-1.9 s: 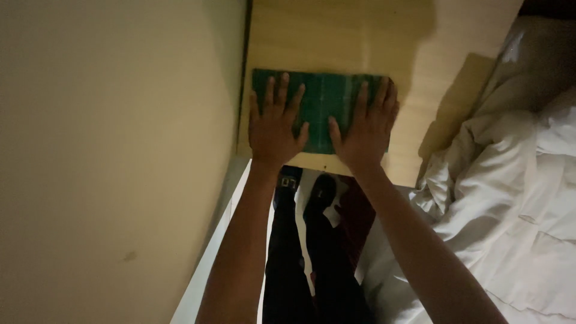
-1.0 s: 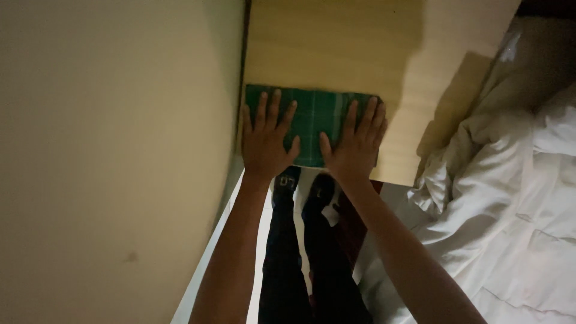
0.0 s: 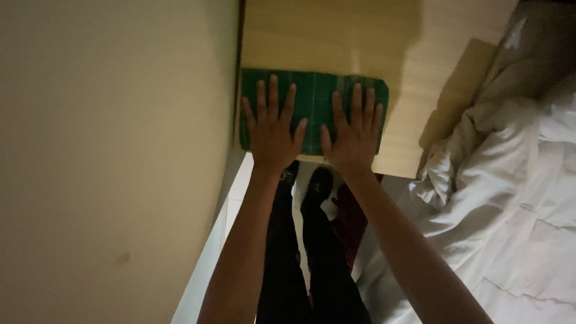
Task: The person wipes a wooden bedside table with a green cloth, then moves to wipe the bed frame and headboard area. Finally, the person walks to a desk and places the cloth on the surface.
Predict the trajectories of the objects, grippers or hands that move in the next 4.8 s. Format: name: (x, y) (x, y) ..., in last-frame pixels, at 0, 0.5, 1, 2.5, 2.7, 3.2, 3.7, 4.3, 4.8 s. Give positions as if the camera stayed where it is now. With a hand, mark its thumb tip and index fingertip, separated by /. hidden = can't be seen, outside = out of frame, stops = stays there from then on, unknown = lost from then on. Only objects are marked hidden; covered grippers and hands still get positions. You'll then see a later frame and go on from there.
green checked cloth: (313, 113) (317, 95) (319, 91) (351, 47) (359, 60) (371, 58) (400, 28) (405, 48) (393, 76)
left hand: (305, 119)/(292, 84) (313, 101)/(296, 61) (314, 96)/(297, 56) (344, 50)/(327, 11) (356, 68)/(338, 25) (369, 65)/(355, 22) (399, 38)/outside (401, 56)/(399, 11) (388, 83)/(382, 39)
right hand: (323, 125)/(338, 93) (317, 110)/(342, 73) (320, 104)/(345, 66) (352, 62)/(382, 16) (360, 76)/(389, 34) (377, 70)/(409, 35) (404, 54)/(446, 2) (405, 65)/(450, 25) (389, 94)/(426, 58)

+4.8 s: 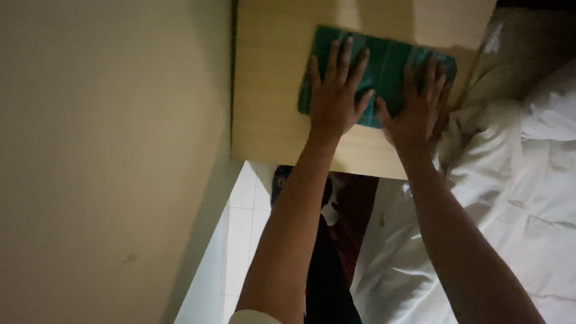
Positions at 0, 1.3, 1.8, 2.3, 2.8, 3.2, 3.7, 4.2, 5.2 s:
green checked cloth: (379, 82) (351, 127) (338, 152) (339, 165) (352, 206) (407, 284) outside hidden hidden
left hand: (374, 88)/(365, 48) (343, 138)/(326, 98) (327, 167)/(321, 131) (322, 173)/(331, 152) (332, 218)/(341, 195) (376, 313)/(385, 277) outside unknown
right hand: (376, 99)/(409, 64) (351, 151)/(378, 112) (348, 175)/(360, 141) (349, 182)/(349, 156) (370, 222)/(366, 209) (431, 317)/(439, 291) outside unknown

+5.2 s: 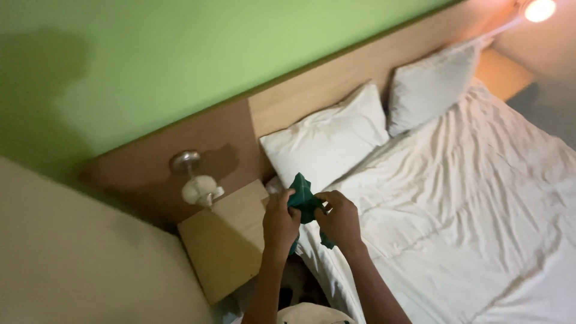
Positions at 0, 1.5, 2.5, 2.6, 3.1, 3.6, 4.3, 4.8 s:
green checked cloth: (305, 202) (471, 320) outside outside outside outside outside outside
left hand: (295, 208)/(292, 190) (450, 305)/(472, 298) outside outside outside outside outside outside
right hand: (318, 209)/(316, 196) outside outside outside outside outside outside outside

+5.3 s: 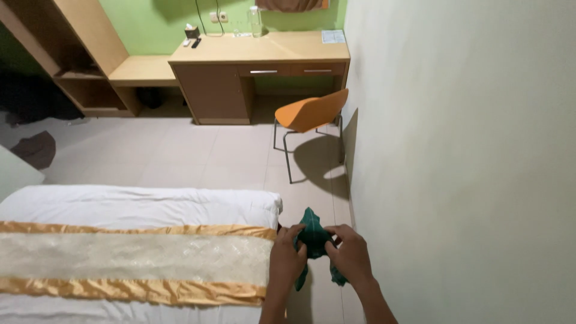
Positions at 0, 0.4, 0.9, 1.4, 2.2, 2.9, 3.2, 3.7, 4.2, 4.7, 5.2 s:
green checked cloth: (313, 235) (307, 198) (299, 171) (310, 143) (299, 111) (302, 92) (300, 87) (284, 71) (270, 65) (257, 56) (234, 52)
left hand: (302, 244)/(301, 227) (297, 204)/(298, 190) (289, 177)/(292, 164) (300, 147)/(302, 137) (292, 116)/(293, 107) (295, 96)/(297, 88) (294, 92)/(294, 84) (278, 76)/(279, 69) (264, 69)/(265, 64) (253, 59)/(252, 54) (229, 54)/(228, 50)
right hand: (328, 243)/(325, 231) (320, 206)/(318, 195) (312, 178)/(310, 168) (321, 148)/(319, 140) (310, 116)/(308, 110) (311, 95)/(309, 90) (309, 90)/(307, 85) (292, 73)/(290, 68) (278, 67)/(275, 63) (265, 56)/(261, 53) (241, 52)/(238, 50)

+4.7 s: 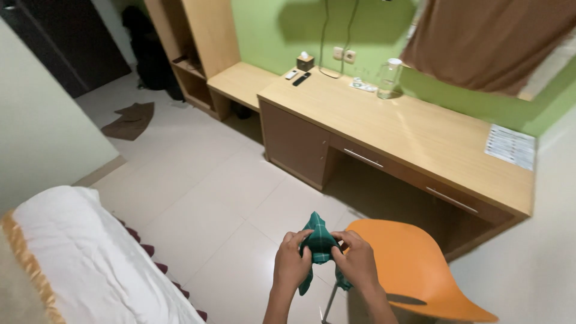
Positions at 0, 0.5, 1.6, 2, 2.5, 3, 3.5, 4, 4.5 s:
green checked cloth: (319, 240) (286, 201) (276, 141) (262, 125) (240, 115) (238, 98) (229, 87) (206, 74) (203, 66)
left hand: (306, 249)/(311, 232) (274, 207)/(279, 194) (265, 145)/(269, 137) (253, 129)/(257, 121) (231, 119)/(236, 112) (230, 103)/(234, 96) (222, 91)/(224, 84) (199, 77)/(201, 71) (197, 71)/(199, 65)
right hand: (334, 249)/(331, 235) (300, 207)/(297, 197) (285, 144)/(283, 138) (271, 128)/(269, 122) (247, 117)/(246, 111) (246, 99)/(244, 94) (237, 88)/(235, 83) (212, 74)/(211, 70) (209, 66)/(208, 62)

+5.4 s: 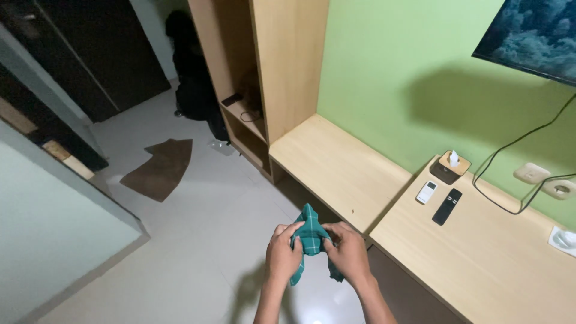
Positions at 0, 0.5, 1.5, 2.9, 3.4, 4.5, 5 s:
green checked cloth: (311, 232) (294, 206) (299, 152) (289, 101) (296, 89) (316, 75) (324, 71)
left hand: (298, 238)/(302, 223) (281, 210)/(289, 196) (289, 156)/(293, 145) (279, 103)/(284, 96) (288, 91)/(293, 85) (308, 75)/(315, 71) (317, 71)/(323, 68)
right hand: (326, 241)/(323, 227) (306, 215)/(306, 203) (310, 158)/(308, 147) (297, 105)/(296, 98) (303, 93)/(304, 87) (320, 80)/(323, 75) (328, 75)/(331, 70)

